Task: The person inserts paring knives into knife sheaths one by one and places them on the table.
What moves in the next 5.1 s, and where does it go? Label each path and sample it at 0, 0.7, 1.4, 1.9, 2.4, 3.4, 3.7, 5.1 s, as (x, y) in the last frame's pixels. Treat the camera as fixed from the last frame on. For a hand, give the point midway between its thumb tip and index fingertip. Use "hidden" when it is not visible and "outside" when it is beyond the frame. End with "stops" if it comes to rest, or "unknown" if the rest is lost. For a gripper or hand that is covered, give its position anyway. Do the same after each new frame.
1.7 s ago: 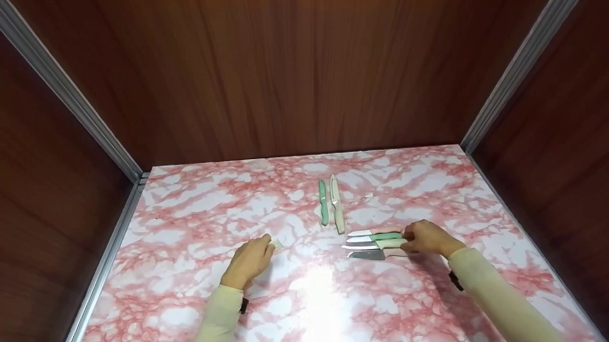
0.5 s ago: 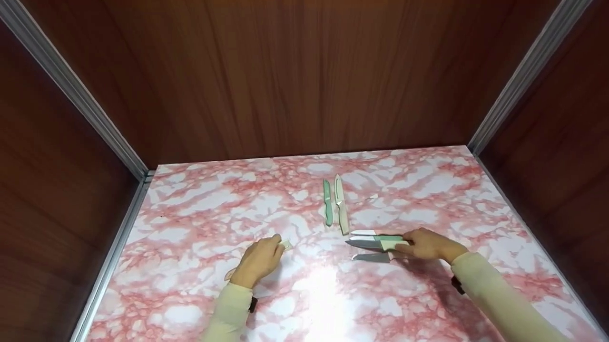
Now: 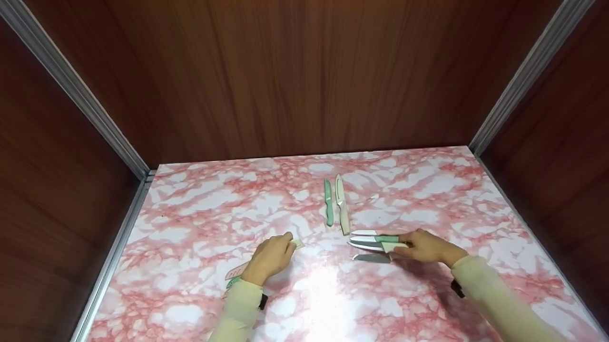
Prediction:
cream-handled knife: (383, 246) (376, 247) (370, 242) (365, 241) (364, 239) (363, 241) (360, 243) (352, 246)
cream knife sheath: (287, 248) (302, 246) (306, 249) (307, 248) (306, 247) (307, 248) (309, 249) (314, 252)
left hand: (296, 244) (310, 243) (316, 246) (318, 245) (317, 245) (317, 245) (321, 246) (327, 250)
right hand: (399, 249) (393, 246) (381, 242) (379, 241) (378, 239) (377, 241) (374, 242) (366, 246)

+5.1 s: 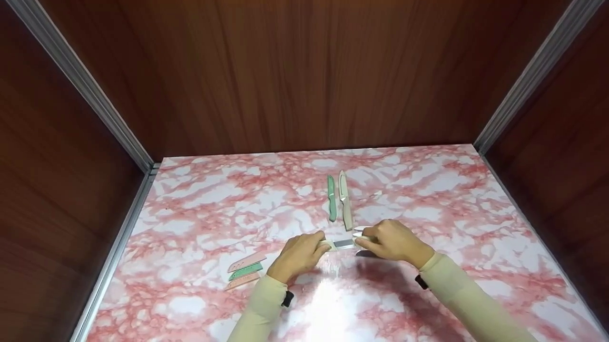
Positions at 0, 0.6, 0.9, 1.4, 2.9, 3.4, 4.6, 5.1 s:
cream-handled knife: (355, 241) (352, 243) (350, 244) (347, 244) (343, 244) (344, 242) (374, 211) (377, 204)
cream knife sheath: (317, 246) (318, 247) (319, 247) (320, 247) (322, 246) (322, 245) (354, 204) (360, 195)
left hand: (330, 245) (332, 245) (333, 245) (333, 245) (336, 245) (332, 243) (277, 246) (263, 249)
right hand: (369, 241) (364, 242) (363, 242) (360, 242) (357, 242) (355, 240) (384, 215) (390, 209)

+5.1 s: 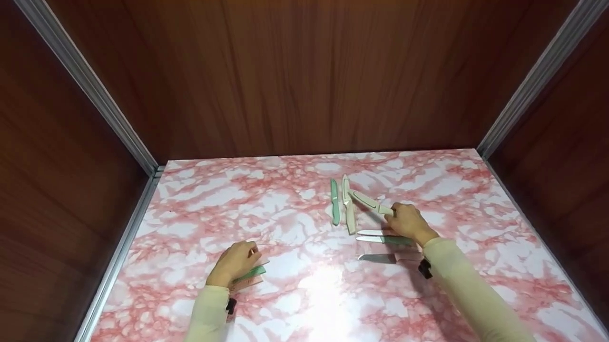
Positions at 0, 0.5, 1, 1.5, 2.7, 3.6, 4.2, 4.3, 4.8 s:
cream-handled knife: (381, 208) (379, 203) (371, 202) (362, 203) stops
cream knife sheath: (364, 199) (366, 191) (362, 189) (357, 189) stops
wide pink knife sheath: (256, 263) (256, 263) (256, 263) (256, 263) (254, 260) (278, 243) (290, 241) (292, 241) (305, 240)
left hand: (266, 252) (262, 253) (262, 257) (260, 257) (264, 252) (286, 239) (301, 239) (304, 239) (315, 239)
right hand: (393, 213) (387, 204) (377, 204) (368, 207) (377, 205) (408, 251) (407, 257) stops

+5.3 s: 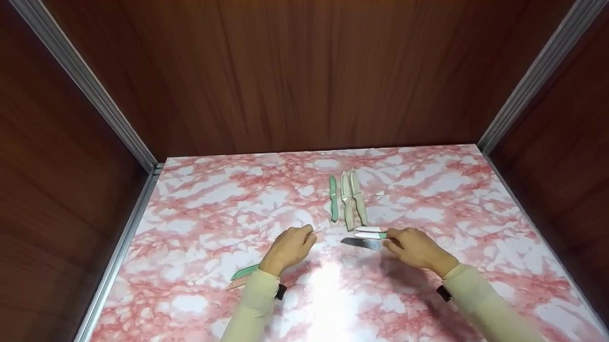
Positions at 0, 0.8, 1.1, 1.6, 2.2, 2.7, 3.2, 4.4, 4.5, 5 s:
pink-handled broad-blade knife: (381, 244) (366, 234) (367, 235) (366, 237) (365, 239) (362, 240) (359, 241) (349, 243) stops
wide pink knife sheath: (305, 237) (308, 238) (308, 238) (308, 239) (309, 241) (311, 243) (312, 244) (315, 245) stops
left hand: (315, 236) (319, 237) (318, 237) (316, 238) (320, 240) (325, 241) (326, 241) (329, 243) stops
right hand: (390, 240) (377, 232) (378, 233) (379, 235) (376, 237) (373, 240) (371, 240) (360, 241) stops

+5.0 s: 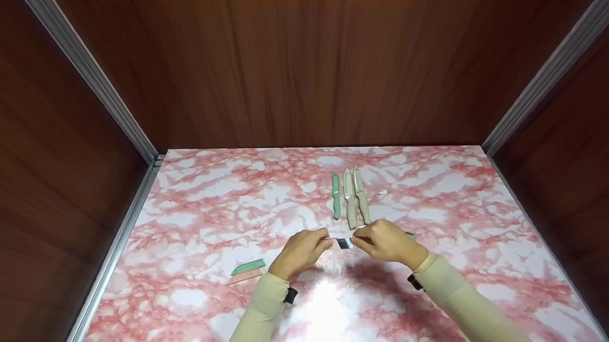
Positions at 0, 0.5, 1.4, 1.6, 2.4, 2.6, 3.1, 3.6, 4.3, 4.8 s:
pink-handled broad-blade knife: (352, 241) (351, 241) (348, 240) (347, 240) (345, 239) (344, 239) (342, 238) (352, 233) (386, 202) (392, 195)
wide pink knife sheath: (321, 243) (321, 243) (324, 242) (324, 241) (325, 241) (325, 240) (325, 240) (330, 236) (370, 196) (380, 185)
left hand: (334, 241) (334, 240) (337, 240) (337, 240) (338, 239) (338, 239) (338, 239) (319, 237) (274, 249) (266, 253)
right hand: (363, 240) (363, 238) (359, 237) (358, 238) (356, 237) (355, 237) (353, 238) (361, 230) (394, 202) (399, 196)

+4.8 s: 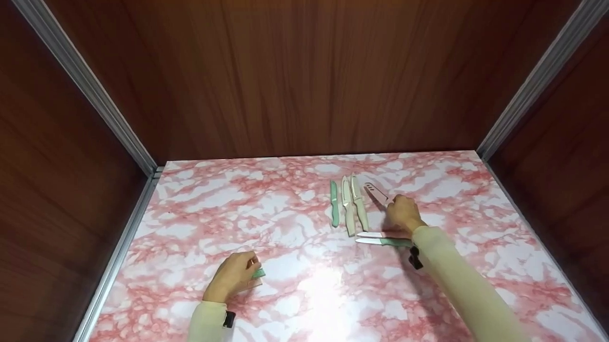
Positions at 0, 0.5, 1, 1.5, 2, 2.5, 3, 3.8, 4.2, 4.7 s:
pink-handled broad-blade knife: (389, 201) (382, 200) (374, 201) stops
green-handled paring knife: (383, 241) (383, 241) (383, 241) (383, 241) (383, 241) (383, 241) (383, 241) (380, 249) (379, 252) (369, 247)
green knife sheath: (252, 276) (252, 276) (252, 276) (251, 274) (251, 275) (251, 274) (258, 265) (280, 260) (296, 257) (306, 253)
left hand: (265, 262) (261, 264) (257, 266) (260, 270) (259, 271) (257, 271) (266, 260) (290, 255) (304, 254) (315, 249)
right hand: (396, 202) (387, 200) (381, 203) (386, 201) (400, 207) (401, 227) (397, 240) (392, 247) (390, 250) (381, 247)

